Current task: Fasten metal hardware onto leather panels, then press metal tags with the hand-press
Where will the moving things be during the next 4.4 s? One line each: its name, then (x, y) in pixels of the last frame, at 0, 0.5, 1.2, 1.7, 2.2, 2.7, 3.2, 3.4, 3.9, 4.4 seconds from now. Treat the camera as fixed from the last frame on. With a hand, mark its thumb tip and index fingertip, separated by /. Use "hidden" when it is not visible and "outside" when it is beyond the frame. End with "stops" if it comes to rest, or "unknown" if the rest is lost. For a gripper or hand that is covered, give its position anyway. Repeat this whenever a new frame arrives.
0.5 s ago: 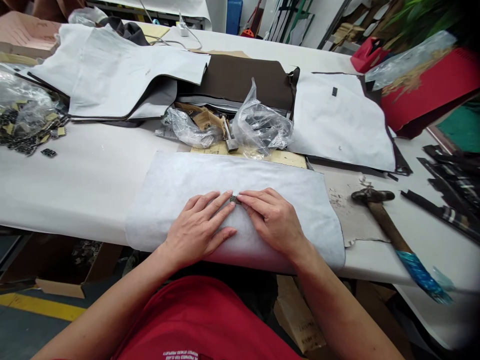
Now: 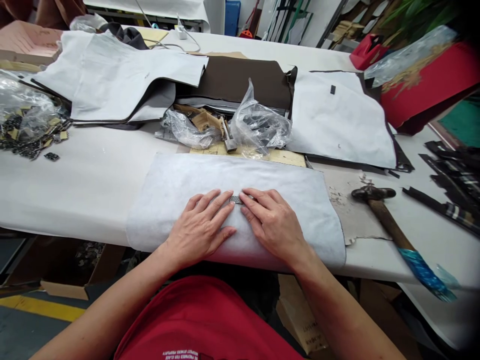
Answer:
small dark metal tag: hidden hidden hidden hidden hidden hidden hidden (269, 121) (243, 184) (232, 198)
right hand: (245, 208)/(237, 193) (241, 213)/(237, 193) (240, 215)/(237, 194) (240, 212)/(239, 195) (242, 214)/(238, 197) (255, 131)/(258, 132) (261, 127)/(260, 125) (269, 118)/(271, 116) (241, 182)/(237, 182) (242, 201)/(232, 200)

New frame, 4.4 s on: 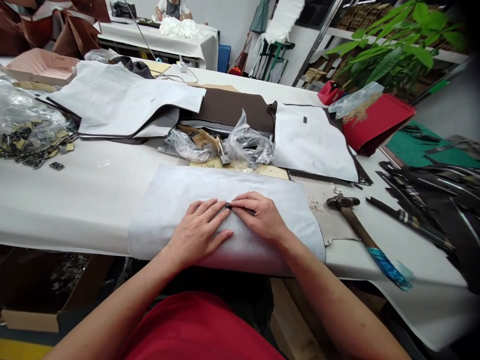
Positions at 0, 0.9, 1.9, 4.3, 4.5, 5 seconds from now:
hammer with blue-taped handle: (365, 237) (365, 237) (365, 237) (299, 211) (363, 217) (367, 232)
steel punch tool: (222, 153) (223, 152) (237, 193) (235, 188) (228, 181) (219, 148)
left hand: (231, 231)/(232, 210) (232, 231)/(232, 210) (230, 232)/(232, 209) (234, 208)/(228, 212) (231, 190)/(228, 197) (238, 185)/(235, 177)
right hand: (237, 207)/(228, 206) (222, 166)/(228, 159) (234, 205)/(231, 198) (293, 217)/(292, 182) (340, 216)/(349, 176) (356, 227)/(357, 217)

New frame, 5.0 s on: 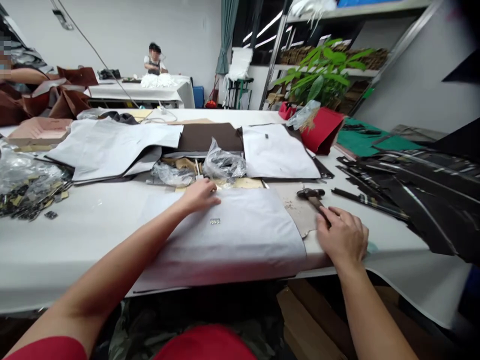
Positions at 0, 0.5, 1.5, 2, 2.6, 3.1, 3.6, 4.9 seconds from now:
white-backed brown leather panel: (219, 232) (257, 163) (274, 151) stops
white-backed brown leather panel: (113, 148) (113, 148) (113, 148) (117, 137) (113, 146) (194, 213) (216, 240) (215, 230)
small dark metal tag: (215, 221) (251, 143) hidden hidden hidden hidden hidden hidden
left hand: (218, 200)/(215, 194) (268, 105)/(261, 109) (193, 178)/(199, 170) (137, 152)/(145, 148) (127, 132)/(130, 134) (159, 256)/(181, 237) (228, 274)/(221, 219) unknown
right hand: (321, 216)/(322, 208) (331, 159)/(328, 161) (282, 174)/(277, 165) unknown

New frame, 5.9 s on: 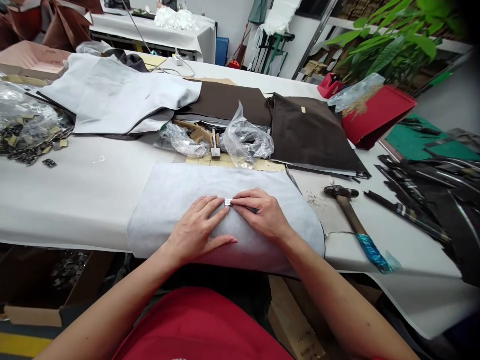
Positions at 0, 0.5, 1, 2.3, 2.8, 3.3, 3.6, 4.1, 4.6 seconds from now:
small dark metal tag: hidden hidden hidden hidden hidden hidden (247, 178) (231, 202) (230, 202)
right hand: (237, 205)/(228, 204) (237, 205)/(228, 204) (238, 205)/(228, 204) (249, 138)/(247, 143) unknown

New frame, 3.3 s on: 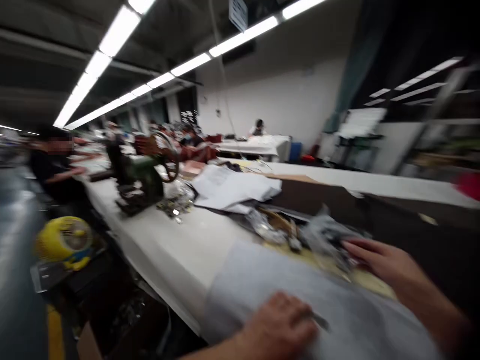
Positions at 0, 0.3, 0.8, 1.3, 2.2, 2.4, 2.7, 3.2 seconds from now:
steel punch tool: (293, 236) (293, 236) (293, 236) (293, 236) (293, 236) (292, 234) (345, 269) (327, 308)
small dark metal tag: hidden (340, 291) (318, 317) stops
right hand: (326, 229)/(326, 228) (337, 286)/(330, 275) (324, 324)/(313, 311) (327, 322)/(313, 312) (310, 275)/(307, 269) (285, 237)/(290, 235) (327, 278)/(320, 271) (321, 320)/(310, 308)

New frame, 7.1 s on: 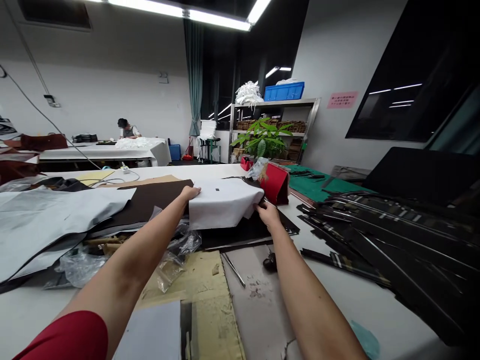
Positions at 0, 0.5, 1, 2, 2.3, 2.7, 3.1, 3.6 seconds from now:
white-backed brown leather panel: (223, 201) (240, 210) (228, 212) stops
white-backed brown leather panel: (53, 220) (53, 220) (48, 221) outside outside outside stops
left hand: (201, 187)/(198, 187) (204, 204)/(199, 191) (35, 237)/(49, 234) unknown
right hand: (255, 204)/(257, 206) (266, 210)/(268, 207) (204, 207)/(206, 198) outside outside outside/(90, 336) (100, 257)/(102, 251) (99, 243)/(103, 240)

